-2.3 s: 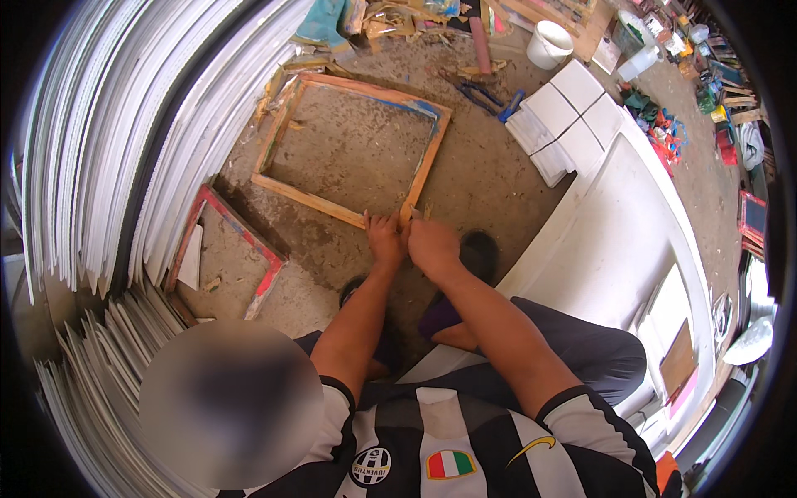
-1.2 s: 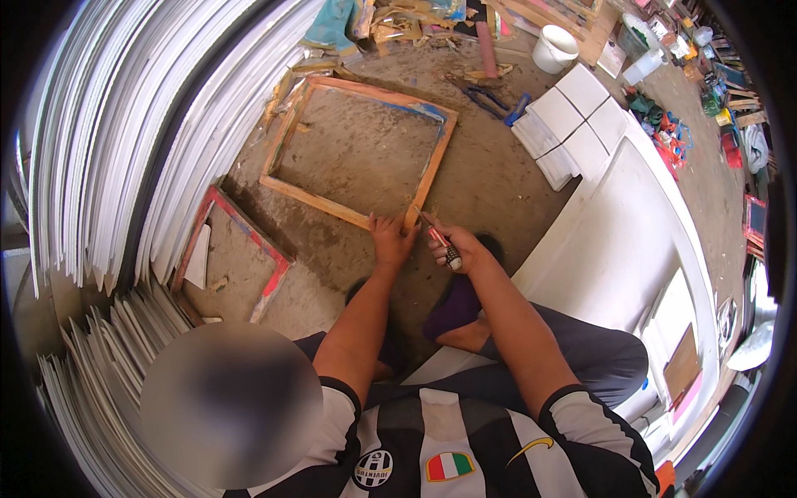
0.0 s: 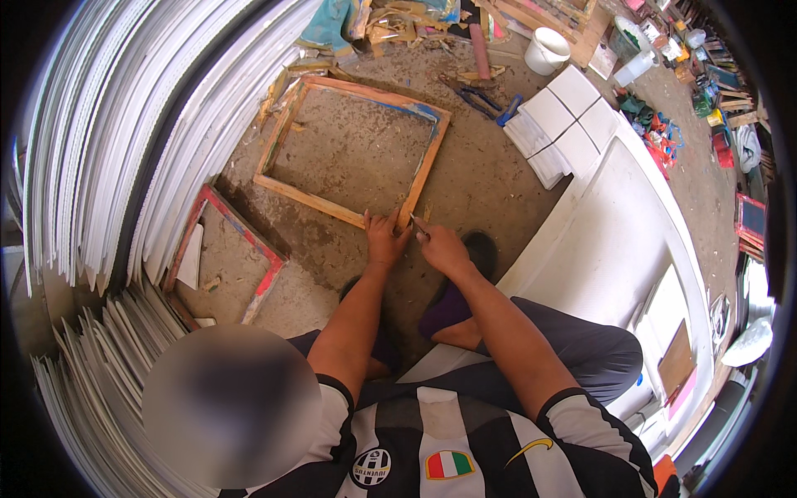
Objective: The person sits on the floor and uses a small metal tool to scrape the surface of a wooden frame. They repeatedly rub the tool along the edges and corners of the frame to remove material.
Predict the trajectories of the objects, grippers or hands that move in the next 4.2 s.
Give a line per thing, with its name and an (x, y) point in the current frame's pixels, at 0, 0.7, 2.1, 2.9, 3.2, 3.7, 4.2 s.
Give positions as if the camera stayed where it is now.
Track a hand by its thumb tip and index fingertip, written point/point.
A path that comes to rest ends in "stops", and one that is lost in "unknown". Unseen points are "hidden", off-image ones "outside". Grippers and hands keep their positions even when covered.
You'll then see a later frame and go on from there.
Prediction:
red-handled metal scraping tool: (421, 228) (416, 228) (433, 242) (417, 227) (417, 228) stops

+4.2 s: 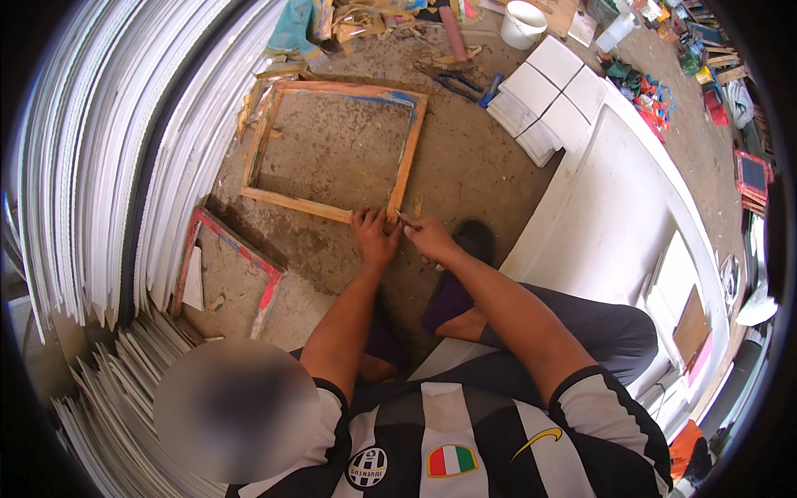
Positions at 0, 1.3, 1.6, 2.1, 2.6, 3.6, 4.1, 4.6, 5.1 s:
red-handled metal scraping tool: (412, 229) (411, 226) (410, 225) (404, 219) (406, 223) (409, 231) (412, 231) (421, 238) (425, 240)

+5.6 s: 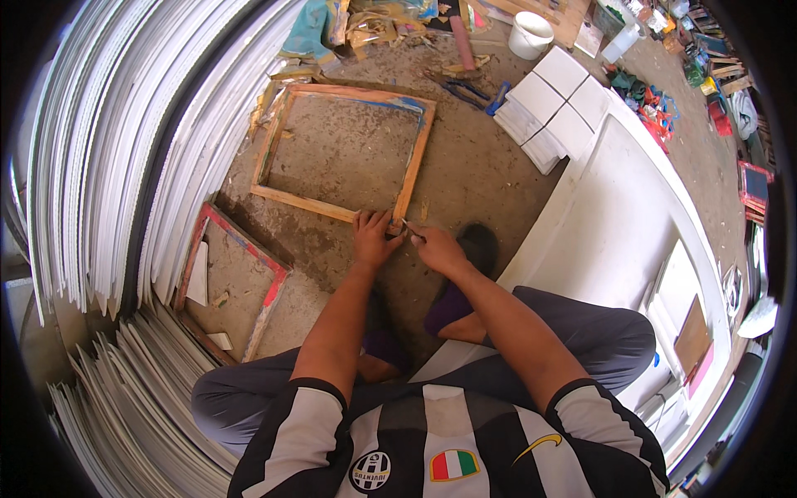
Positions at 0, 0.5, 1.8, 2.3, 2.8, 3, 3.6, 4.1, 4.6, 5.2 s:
red-handled metal scraping tool: (416, 235) (409, 231) (415, 235) (413, 236) (414, 232) (411, 232) (421, 241) (440, 218) (434, 218) (426, 212)
left hand: (402, 235)/(389, 211) (400, 236)/(389, 214) (396, 236)/(376, 211) (396, 237)/(378, 214) (397, 238)/(378, 215) (396, 238)/(376, 215) (394, 237)/(376, 214) (427, 218)/(408, 203) (406, 211)/(397, 192) (408, 209)/(397, 193)
right hand: (415, 239)/(411, 224) (413, 244)/(410, 231) (415, 240)/(408, 226) (416, 243)/(409, 227) (417, 238)/(406, 226) (421, 239)/(409, 228) (414, 238)/(409, 225) (438, 230)/(439, 205) (437, 232)/(434, 212) (429, 230)/(430, 213)

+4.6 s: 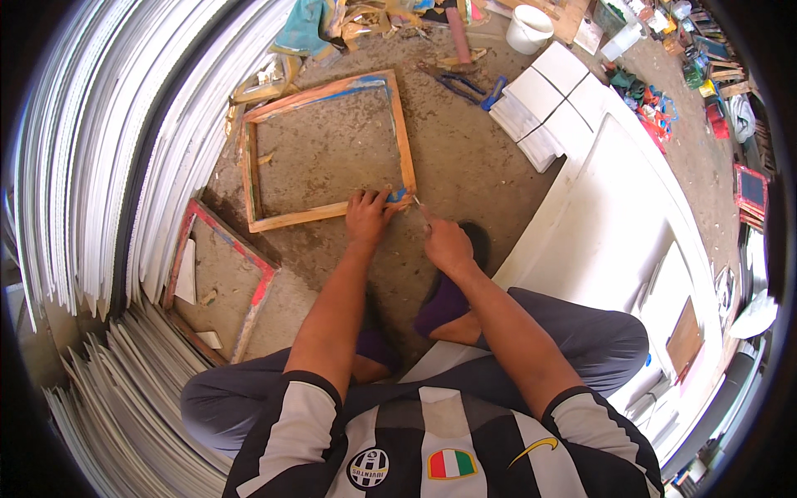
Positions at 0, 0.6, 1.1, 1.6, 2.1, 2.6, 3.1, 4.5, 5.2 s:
wooden frame with blue paint marks: (327, 152) (327, 152) (323, 165) (321, 166) (327, 163) (322, 165) (315, 170) stops
red-handled metal scraping tool: (425, 215) (417, 210) (422, 204) (423, 214) (426, 213) (442, 226) (407, 234) (390, 244) (387, 241)
left hand: (396, 208)/(387, 188) (398, 206)/(387, 189) (403, 205)/(389, 188) (403, 207)/(388, 189) (401, 206)/(391, 188) (401, 206)/(389, 191) (361, 212)/(351, 224) stops
right hand: (428, 230)/(425, 209) (420, 228)/(421, 210) (427, 223)/(424, 214) (418, 218)/(419, 202) (423, 215)/(421, 195) (435, 211)/(428, 202) (412, 243)/(401, 229) (405, 260)/(391, 238) (404, 257)/(404, 256)

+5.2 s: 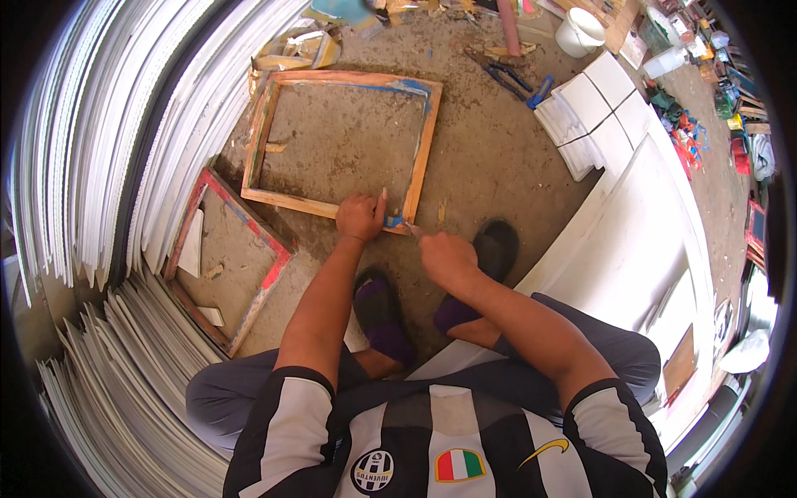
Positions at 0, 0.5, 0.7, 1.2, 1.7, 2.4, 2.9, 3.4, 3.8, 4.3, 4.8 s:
wooden frame with blue paint marks: (344, 147) (343, 146) (343, 147) (343, 147) (343, 147) (343, 145) (343, 146) (340, 147) (369, 136) (353, 151) (353, 150)
red-handled metal scraping tool: (416, 232) (418, 233) (417, 233) (419, 236) (414, 237) (419, 237) (416, 233) (465, 231) (468, 202) (462, 194) (457, 189)
left hand: (383, 196)/(374, 208) (382, 196)/(375, 209) (382, 196)/(375, 209) (384, 195)/(376, 209) (383, 196)/(375, 209) (381, 193)/(374, 207) (381, 195)/(373, 208) (377, 228)/(366, 208) (445, 190)/(429, 175) (429, 187)/(414, 169) (425, 187)/(416, 172)
right hand: (432, 251)/(431, 249) (428, 247)/(417, 232) (427, 252)/(417, 231) (421, 243)/(419, 237) (423, 260)/(416, 234) (425, 244)/(416, 236) (427, 244)/(415, 226) (456, 207)/(450, 199) (464, 214)/(464, 191) (463, 208)/(461, 185) (457, 205)/(457, 182)

